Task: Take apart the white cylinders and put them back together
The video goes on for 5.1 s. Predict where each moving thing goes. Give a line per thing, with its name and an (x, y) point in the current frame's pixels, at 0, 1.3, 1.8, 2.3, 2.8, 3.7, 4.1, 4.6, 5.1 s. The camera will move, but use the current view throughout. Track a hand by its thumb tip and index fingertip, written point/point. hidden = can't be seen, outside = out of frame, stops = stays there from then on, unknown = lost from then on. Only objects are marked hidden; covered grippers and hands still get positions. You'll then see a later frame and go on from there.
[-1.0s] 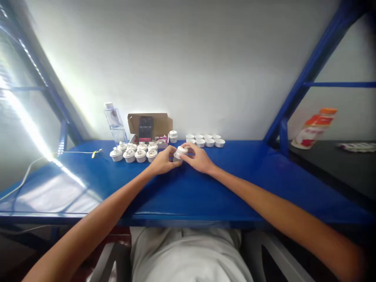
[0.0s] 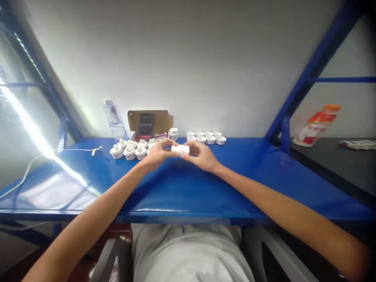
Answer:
white cylinder cap: (185, 150) (189, 144) (188, 144) (185, 148) (185, 150) (186, 153) (184, 154) (188, 151) (188, 152)
left hand: (181, 153)/(177, 147) (173, 136)/(175, 142) (176, 142)/(179, 140) (179, 145)/(180, 142) (182, 157)/(178, 146) (183, 156)/(180, 150) (179, 143)/(178, 159) (185, 155)/(182, 148) (185, 151)/(182, 150)
right hand: (183, 156)/(184, 148) (188, 152)/(186, 142) (188, 151)/(187, 141) (186, 156)/(183, 146) (184, 156)/(184, 146) (182, 156)/(183, 151) (186, 159)/(180, 156) (184, 150)/(184, 153) (185, 151)/(186, 152)

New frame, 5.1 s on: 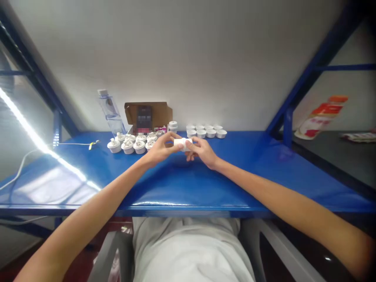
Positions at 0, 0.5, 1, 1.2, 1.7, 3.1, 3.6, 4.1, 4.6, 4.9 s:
white cylinder body: (179, 144) (180, 145) (179, 143) (182, 145) (175, 142) (172, 133) stops
white cylinder cap: (188, 145) (188, 144) (189, 141) (188, 144) (176, 135) (172, 127) stops
white cylinder body: (150, 146) (150, 146) (150, 146) (150, 146) (150, 146) (163, 145) (176, 154) (173, 148) (178, 151) (173, 148)
white cylinder cap: (192, 133) (192, 133) (192, 133) (192, 133) hidden (187, 150) (178, 148) (182, 145) stops
left hand: (184, 144)/(181, 143) (186, 144)/(182, 138) (185, 145)/(182, 141) (182, 152)/(180, 147) (182, 164)/(185, 158) (169, 152)/(169, 140) (181, 161)/(180, 143) (176, 148)/(173, 144) (182, 146)/(176, 146) (177, 137)/(175, 144)
right hand: (185, 145)/(185, 146) (187, 139)/(185, 146) (185, 145)/(185, 137) (184, 149)/(187, 138) (181, 145)/(179, 133) (189, 153)/(181, 148) (179, 153)/(173, 145) (181, 154)/(182, 143) (181, 143)/(181, 144) (180, 155)/(176, 144)

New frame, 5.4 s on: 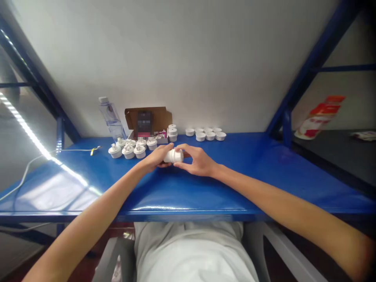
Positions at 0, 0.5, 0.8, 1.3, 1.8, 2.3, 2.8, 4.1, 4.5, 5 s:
white cylinder body: (169, 157) (181, 148) (180, 145) (180, 135) stops
white cylinder cap: (179, 156) (189, 147) (188, 145) (180, 129) stops
white cylinder body: (152, 143) (152, 143) (152, 143) (152, 143) (159, 147) (167, 150) (178, 154) (177, 151) stops
white cylinder cap: (190, 132) (190, 132) (190, 132) (188, 137) (185, 142) (190, 152) (189, 141) (187, 150) stops
left hand: (178, 143)/(176, 155) (182, 142)/(179, 144) (185, 148)/(182, 145) (182, 165)/(181, 161) (163, 147)/(163, 138) (173, 151)/(175, 145) (182, 162)/(182, 150) (183, 154)/(181, 150) (182, 148)/(181, 146) (180, 142)/(175, 158)
right hand: (177, 162)/(175, 154) (188, 139)/(187, 147) (189, 138)/(188, 147) (181, 132)/(183, 130) (186, 143)/(181, 137) (198, 155)/(187, 145) (189, 151)/(188, 139) (184, 154)/(187, 149) (187, 145)/(186, 148) (186, 158)/(187, 145)

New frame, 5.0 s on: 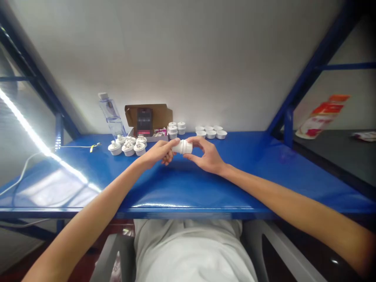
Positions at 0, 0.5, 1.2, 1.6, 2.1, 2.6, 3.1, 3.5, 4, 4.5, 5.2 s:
left hand: (180, 140)/(175, 156) (185, 149)/(183, 152) (179, 141)/(179, 158) (185, 154)/(182, 148) (185, 154)/(183, 150) (184, 146)/(180, 158) (188, 152)/(183, 153) (181, 139)/(181, 155) (181, 139)/(180, 156) (182, 139)/(176, 155) (184, 142)/(184, 156)
right hand: (185, 156)/(187, 143) (185, 160)/(188, 146) (189, 155)/(183, 154) (186, 157)/(186, 147) (184, 157)/(186, 146) (187, 158)/(186, 150) (186, 152)/(188, 146) (187, 157)/(184, 150) (187, 157)/(184, 150) (189, 157)/(183, 153) (183, 160)/(187, 149)

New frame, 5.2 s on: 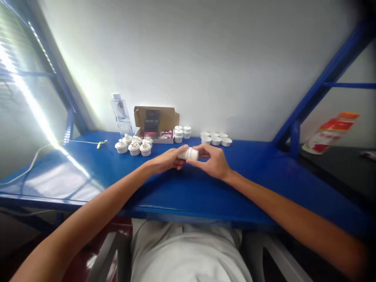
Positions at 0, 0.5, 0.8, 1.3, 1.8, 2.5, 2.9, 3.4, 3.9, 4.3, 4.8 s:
white cylinder body: (183, 154) (182, 153) (183, 152) (184, 145) (184, 146) (184, 148) (185, 146) (184, 148) (186, 149) (191, 147) (189, 139)
white cylinder cap: (193, 155) (192, 155) (193, 153) (196, 146) (196, 146) (195, 149) (196, 148) (195, 149) (196, 149) (193, 141) (189, 133)
white cylinder body: (146, 149) (146, 149) (146, 149) (146, 149) (146, 149) (146, 149) (146, 149) (146, 149) (146, 149) (146, 149) (159, 152)
left hand: (190, 146)/(189, 159) (188, 143)/(182, 157) (188, 143)/(190, 151) (188, 144)/(187, 150) (188, 143)/(187, 150) (189, 146)/(188, 151) (190, 149)/(190, 141) (186, 143)/(187, 144) (189, 149)/(188, 148) (184, 159)/(184, 155) (158, 147)/(156, 140)
right hand: (188, 163)/(192, 152) (192, 163)/(187, 158) (190, 161)/(192, 150) (194, 156)/(195, 144) (194, 156)/(196, 143) (193, 157)/(194, 144) (192, 156)/(195, 143) (192, 156)/(195, 144) (193, 155)/(193, 144) (191, 145)/(194, 141) (201, 145)/(199, 137)

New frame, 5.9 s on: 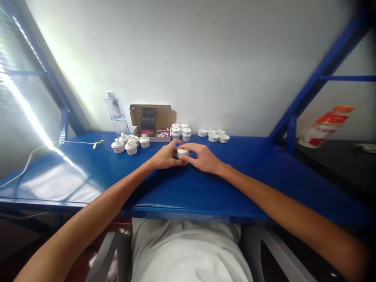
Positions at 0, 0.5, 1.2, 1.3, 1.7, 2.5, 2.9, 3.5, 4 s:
white cylinder body: (182, 157) (180, 150) (182, 149) (182, 146) (184, 149) (196, 136) (192, 132) stops
white cylinder cap: (183, 151) (189, 149) (192, 151) (192, 148) (194, 149) (202, 135) (193, 127) stops
white cylinder body: (145, 141) (145, 141) (145, 141) (145, 141) (145, 141) (145, 141) (145, 141) (151, 142) (175, 151)
white cylinder cap: (202, 132) (202, 132) (202, 132) (202, 132) (202, 132) hidden hidden (193, 147) (197, 146)
left hand: (186, 164)/(184, 147) (185, 153)/(184, 149) (189, 159)/(186, 145) (189, 153)/(187, 143) (188, 157)/(189, 145) (182, 156)/(181, 153) (176, 151)/(175, 149) (154, 144)/(154, 138) (179, 156)/(179, 144)
right hand: (183, 154)/(181, 146) (189, 157)/(189, 145) (189, 141)/(188, 151) (191, 139)/(188, 148) (192, 140)/(190, 149) (197, 139)/(200, 132) (195, 131)/(196, 126) (196, 144)/(194, 142) (199, 146)/(197, 141)

